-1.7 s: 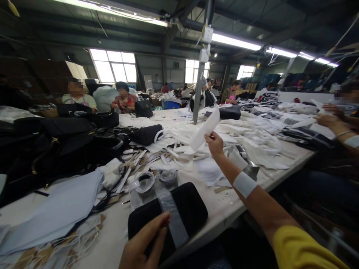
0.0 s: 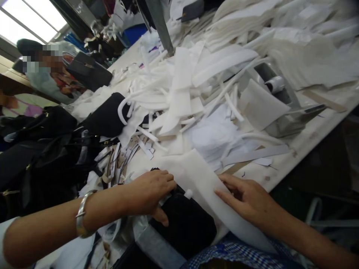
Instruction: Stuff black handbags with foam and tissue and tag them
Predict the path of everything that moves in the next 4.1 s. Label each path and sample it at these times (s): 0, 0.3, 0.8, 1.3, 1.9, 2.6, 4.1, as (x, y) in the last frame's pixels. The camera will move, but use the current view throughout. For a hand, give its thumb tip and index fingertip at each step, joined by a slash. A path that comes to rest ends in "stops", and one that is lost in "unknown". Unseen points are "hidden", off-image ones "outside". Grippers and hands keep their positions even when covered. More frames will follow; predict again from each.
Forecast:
black handbag with wrapped handles and a translucent band: (168, 235) (169, 237) (163, 233) (165, 238) (174, 235) (174, 242) (164, 236)
curved white foam strip: (219, 198) (198, 197) (193, 208) (195, 206) (185, 199) (179, 195) hidden
left hand: (168, 228)/(171, 194) (158, 242)/(166, 206) (168, 240)/(170, 205) (171, 235)/(172, 203) (179, 224)/(183, 202) (166, 240)/(176, 228) outside/(114, 248)
right hand: (217, 190)/(211, 186) (196, 193)/(195, 194) (181, 200)/(184, 206) (216, 209)/(191, 200) (210, 219)/(198, 215) (195, 220)/(195, 218) (179, 230)/(186, 196)

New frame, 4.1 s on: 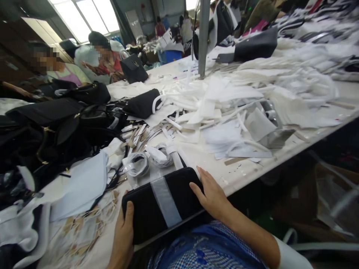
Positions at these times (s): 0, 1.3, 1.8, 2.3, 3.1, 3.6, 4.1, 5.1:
black handbag with wrapped handles and a translucent band: (164, 203) (172, 191) (173, 185) (173, 185) (186, 184) (195, 178) stops
curved white foam strip: hidden hidden (203, 106) (171, 105) (86, 252) (85, 250) (90, 243) (133, 230)
left hand: (128, 204)/(127, 194) (135, 198)/(134, 186) unknown
right hand: (190, 183)/(196, 169) (190, 162)/(190, 154) (213, 110)/(202, 107) (189, 105)/(184, 98) (145, 199)/(115, 197) (151, 195)/(136, 197) (155, 196)/(138, 196) (150, 202)/(139, 205)

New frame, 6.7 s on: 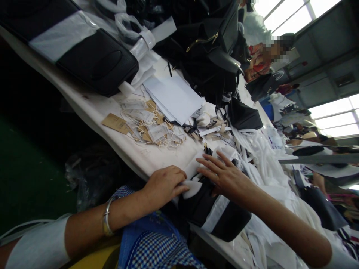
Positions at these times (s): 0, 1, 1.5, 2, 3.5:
left hand: (188, 188)/(185, 183) (192, 189)/(198, 177) (210, 183)/(202, 162) (213, 174)/(205, 151) (217, 171)/(201, 150)
right hand: (210, 187)/(198, 172) (224, 197)/(225, 182) (246, 212)/(239, 200) (260, 219)/(245, 199) (259, 206)/(237, 192)

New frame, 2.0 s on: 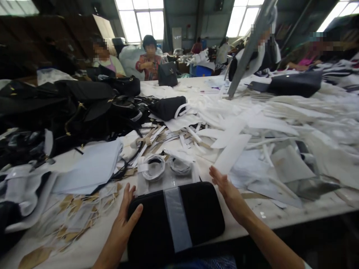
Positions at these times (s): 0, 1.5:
right hand: (222, 178)/(211, 169) (212, 168)/(204, 168)

